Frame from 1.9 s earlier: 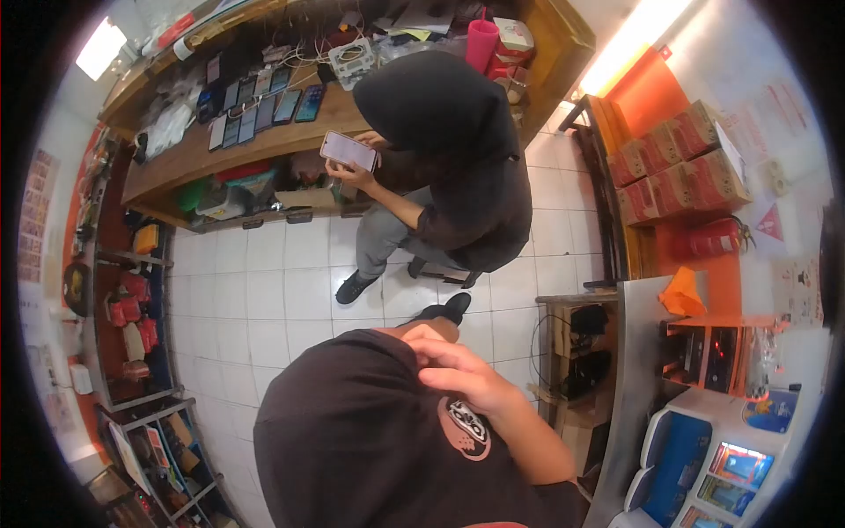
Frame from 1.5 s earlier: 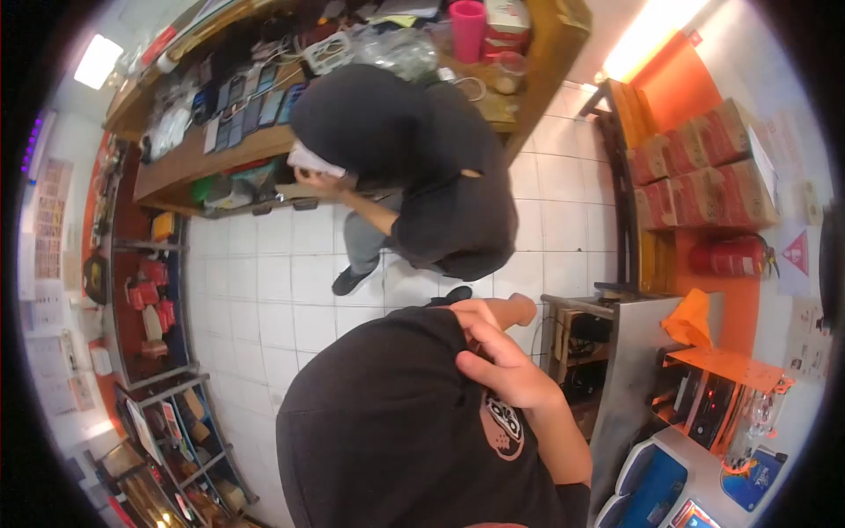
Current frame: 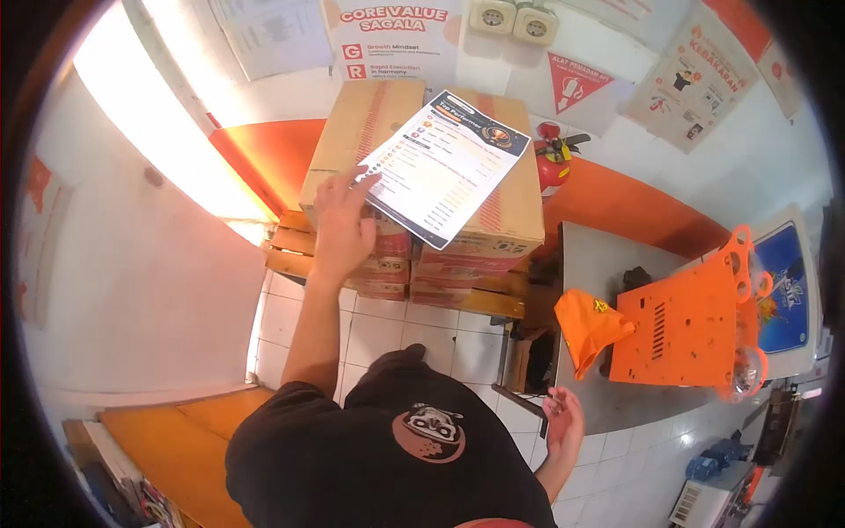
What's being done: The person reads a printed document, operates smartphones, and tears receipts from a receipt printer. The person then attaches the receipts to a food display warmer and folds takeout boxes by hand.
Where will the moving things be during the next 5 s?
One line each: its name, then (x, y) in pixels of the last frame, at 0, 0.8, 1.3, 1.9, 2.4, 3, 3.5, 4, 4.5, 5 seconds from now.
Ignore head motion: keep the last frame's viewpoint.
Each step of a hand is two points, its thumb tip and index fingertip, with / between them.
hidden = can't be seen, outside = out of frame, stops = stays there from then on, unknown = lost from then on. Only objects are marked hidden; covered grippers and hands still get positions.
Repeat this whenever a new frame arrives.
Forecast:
printed Top Performer sheet: (442, 166) (435, 159) (436, 165) (441, 172) (441, 175) (453, 194) (450, 167) (442, 134) (417, 78) (396, 66)
printed Top Performer sheet: hidden hidden hidden hidden hidden hidden (386, 206) (426, 199) (423, 155) (420, 153)
left hand: (363, 217)/(376, 179) (352, 186)/(362, 152) (347, 178)/(362, 144) (373, 128)/(390, 98) (440, 113)/(446, 89) (469, 132)/(471, 116) (445, 91)/(444, 94) (428, 66)/(432, 72) (398, 54)/(410, 57) (393, 53)/(403, 56)
right hand: (570, 397)/(562, 389) (430, 244)/(425, 236) (419, 253)/(426, 243) (369, 290)/(369, 277) (428, 257)/(418, 252) (396, 272)/(398, 264) (374, 261)/(375, 252) (435, 254)/(433, 245) (443, 243)/(443, 239) (431, 234)/(427, 232)

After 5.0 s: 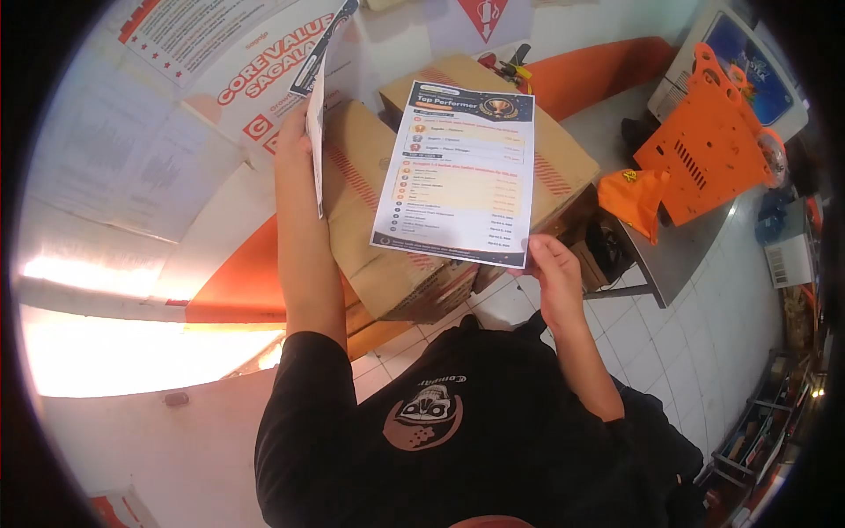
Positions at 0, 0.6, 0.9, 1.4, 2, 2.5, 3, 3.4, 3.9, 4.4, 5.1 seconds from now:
printed Top Performer sheet: (318, 106) (330, 107) (386, 124) (461, 165) (469, 174) (545, 119) (636, 85) (567, 0) (534, 17) (541, 22) (547, 39)
printed Top Performer sheet: (458, 174) (457, 173) (471, 173) (534, 176) (540, 181) hidden hidden hidden hidden hidden hidden
left hand: (306, 95)/(319, 90) (314, 94)/(326, 89) (352, 89)/(370, 84) (413, 102)/(410, 102) (420, 108)/(424, 104) (487, 4)/(468, 2) outside (160, 13)/(196, 5) unknown
right hand: (533, 242)/(522, 242) (520, 247)/(514, 245) (522, 249)/(516, 246) (532, 243)/(523, 238) (530, 257)/(527, 248) (580, 259)/(581, 244) (641, 271)/(642, 255) (677, 183)/(668, 164) (607, 209)/(598, 185) (601, 215)/(589, 200) (593, 232)/(583, 216)

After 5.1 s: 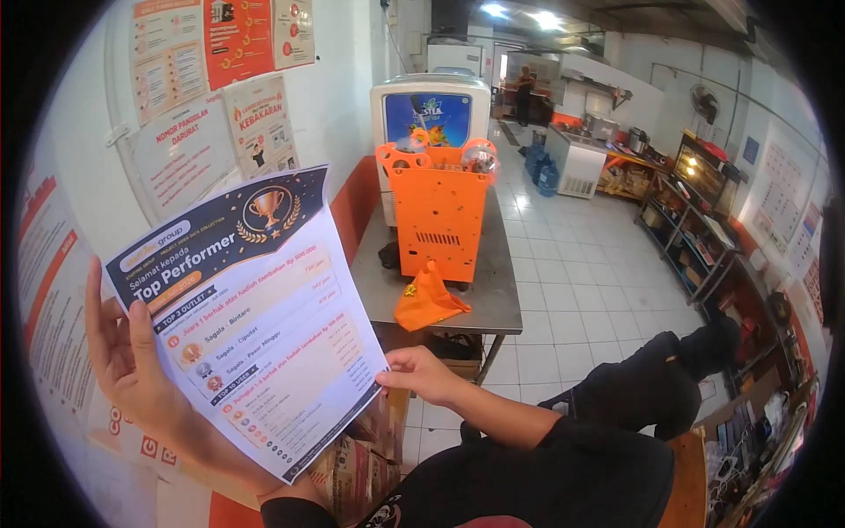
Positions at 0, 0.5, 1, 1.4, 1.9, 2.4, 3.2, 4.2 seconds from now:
printed Top Performer sheet: (257, 317) (261, 326) (247, 328) (251, 328) (246, 331) stops
left hand: (133, 303)/(103, 263) (128, 299)/(107, 270) (131, 274)/(121, 257) (134, 270)/(127, 252) (131, 270)/(124, 255) stops
right hand: (379, 378)/(367, 374) (388, 380)/(376, 374) (393, 379)/(383, 373) (398, 380)/(386, 373) (397, 381)/(387, 374) stops

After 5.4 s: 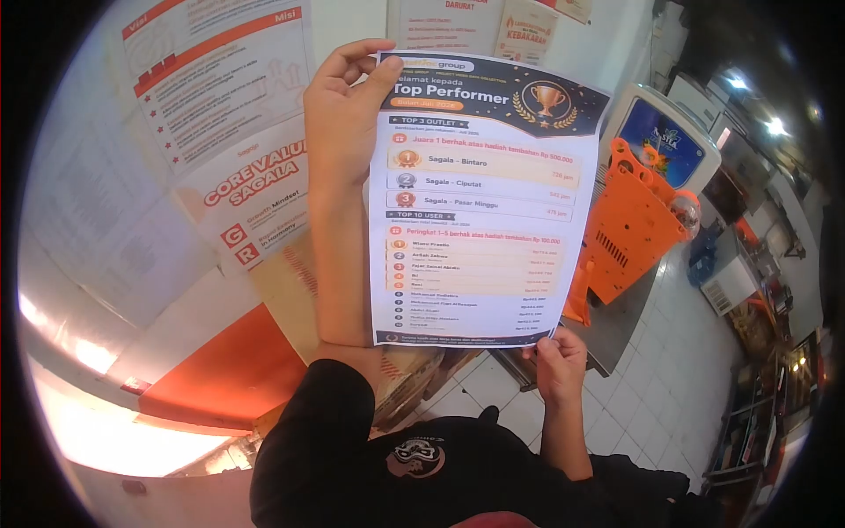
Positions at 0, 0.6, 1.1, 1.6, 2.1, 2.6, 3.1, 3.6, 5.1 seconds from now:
printed Top Performer sheet: (478, 202) (480, 204) (482, 208) (496, 219) (485, 208) (485, 211) (484, 206) (492, 205) (481, 228)
left hand: (399, 61)/(393, 46) (402, 62)/(396, 48) (404, 65)/(397, 49) (421, 67)/(412, 52) (413, 65)/(408, 51) (415, 68)/(413, 55) (412, 65)/(411, 53) (420, 68)/(417, 59) (421, 103)/(417, 104)

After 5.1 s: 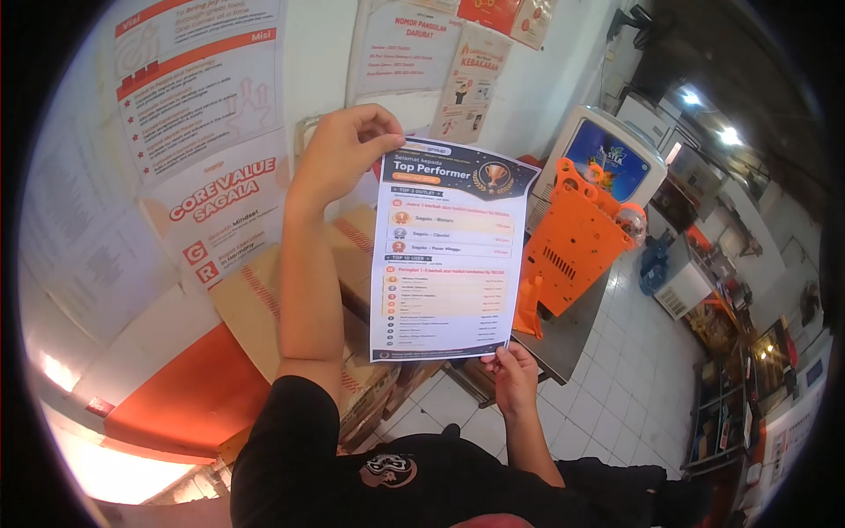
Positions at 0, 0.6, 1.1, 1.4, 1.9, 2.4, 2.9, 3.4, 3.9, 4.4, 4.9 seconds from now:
printed Top Performer sheet: (446, 251) (453, 248) (447, 251) (446, 251) (442, 252) (438, 251) (438, 251) (437, 251) (406, 274) (411, 285) (411, 285)
left hand: (398, 138)/(394, 139) (386, 133)/(384, 132) (392, 135)/(387, 136) (394, 139)/(390, 140) (388, 143)/(387, 143) (384, 143)/(383, 143) (383, 139)/(381, 139) (382, 139)/(379, 139) (350, 176)/(343, 170) (361, 139)/(350, 131) (562, 270)/(564, 254)
right hand: (501, 350)/(495, 344) (502, 345)/(497, 342) (501, 346)/(495, 341) (501, 346)/(494, 342) (498, 346)/(493, 341) (499, 346)/(493, 341) (499, 346)/(494, 341) (499, 345)/(494, 340) (480, 327)/(474, 326) (474, 369)/(466, 366) (480, 422)/(466, 413)

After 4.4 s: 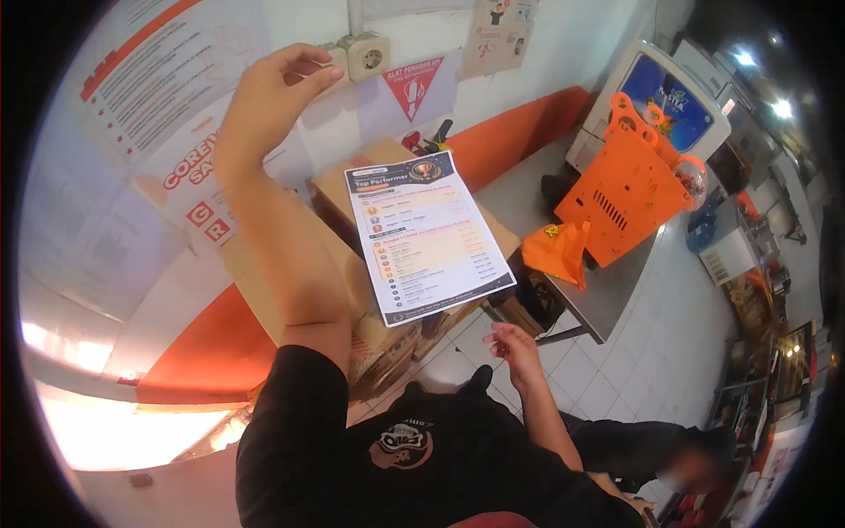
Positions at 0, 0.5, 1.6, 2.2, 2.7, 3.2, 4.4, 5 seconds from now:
left hand: (337, 73)/(329, 65) (612, 257)/(618, 231) (680, 348)/(680, 345) (641, 338)/(639, 332) (737, 417)/(738, 420) (695, 402)/(693, 399) (685, 506)/(683, 505) outside
right hand: (500, 333)/(493, 328) (499, 392)/(486, 381) (670, 418)/(671, 401) (709, 403)/(704, 400) (729, 421)/(727, 424) (710, 497)/(708, 498) outside outside

